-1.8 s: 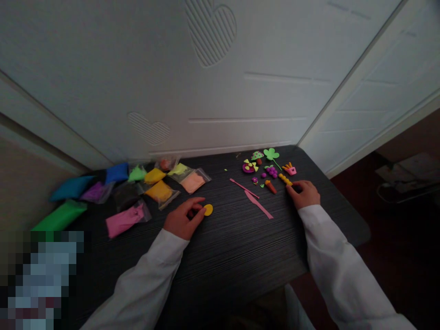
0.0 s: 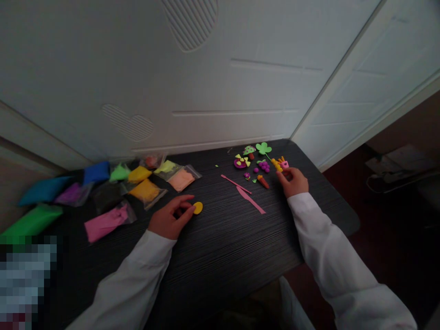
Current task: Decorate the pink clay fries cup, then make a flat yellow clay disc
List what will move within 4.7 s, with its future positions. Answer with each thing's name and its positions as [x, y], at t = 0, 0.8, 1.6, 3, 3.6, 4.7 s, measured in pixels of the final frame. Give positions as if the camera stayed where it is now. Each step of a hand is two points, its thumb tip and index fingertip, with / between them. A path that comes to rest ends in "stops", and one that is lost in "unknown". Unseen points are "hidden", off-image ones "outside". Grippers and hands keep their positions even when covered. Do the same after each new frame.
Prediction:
yellow clay disc: [197, 208] [198, 207] [192, 200] [194, 200] [194, 206] [192, 202]
yellow clay bead-stack figure: [277, 166] [274, 169] [265, 172] stops
left hand: [196, 207]/[193, 197] [195, 206]/[193, 197] [188, 205]/[189, 199] [193, 208]/[194, 205] [196, 212]/[198, 208] [192, 209]/[195, 205]
right hand: [278, 173]/[282, 171] [277, 175]/[282, 173] [196, 202]/[194, 203] [195, 207]/[196, 204] [195, 209]/[192, 203] [196, 205]/[194, 201]

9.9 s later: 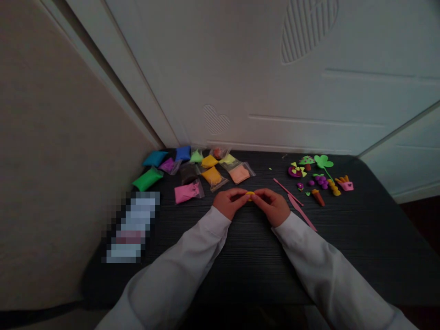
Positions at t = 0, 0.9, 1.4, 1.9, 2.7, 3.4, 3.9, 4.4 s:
left hand: [251, 196]/[251, 194] [250, 197]/[251, 194] [250, 197]/[251, 195] [246, 191]/[253, 192] [253, 206]/[259, 200] stops

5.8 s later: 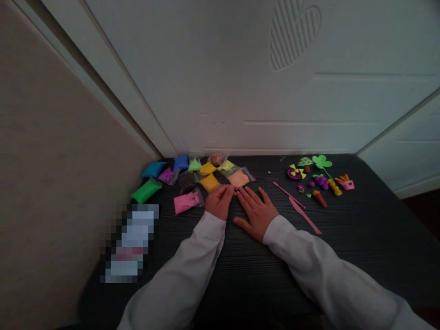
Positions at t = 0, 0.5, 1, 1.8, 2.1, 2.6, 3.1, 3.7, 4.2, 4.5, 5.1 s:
right hand: [235, 219]/[237, 194] [236, 220]/[239, 191] [236, 220]/[238, 193] [237, 220]/[243, 193] [240, 216]/[248, 190] [241, 220]/[249, 192] [239, 225]/[245, 196] [238, 228]/[242, 199] [242, 234]/[244, 205] [247, 242]/[248, 213] [249, 240]/[251, 213]

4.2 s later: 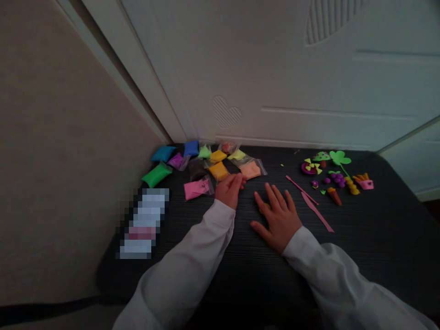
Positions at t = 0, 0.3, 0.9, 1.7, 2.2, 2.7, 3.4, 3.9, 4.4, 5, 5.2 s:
right hand: [253, 225]/[256, 196] [257, 233]/[259, 204] [259, 231]/[262, 205] [263, 229]/[266, 202] unknown

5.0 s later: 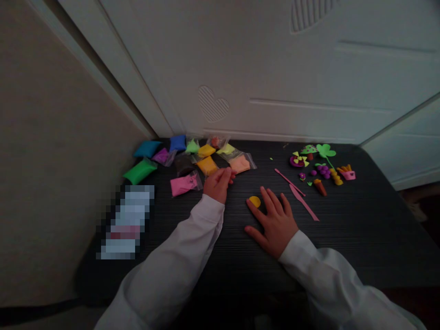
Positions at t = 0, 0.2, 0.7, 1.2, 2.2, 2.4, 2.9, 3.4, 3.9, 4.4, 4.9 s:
right hand: [248, 229]/[249, 202] [248, 228]/[250, 201] [249, 226]/[252, 200] [251, 224]/[255, 198] [251, 224]/[258, 196] [251, 225]/[257, 196] [250, 225]/[254, 198] [249, 226]/[252, 200] [248, 229]/[249, 203] [249, 227]/[251, 201] [250, 225]/[254, 199]

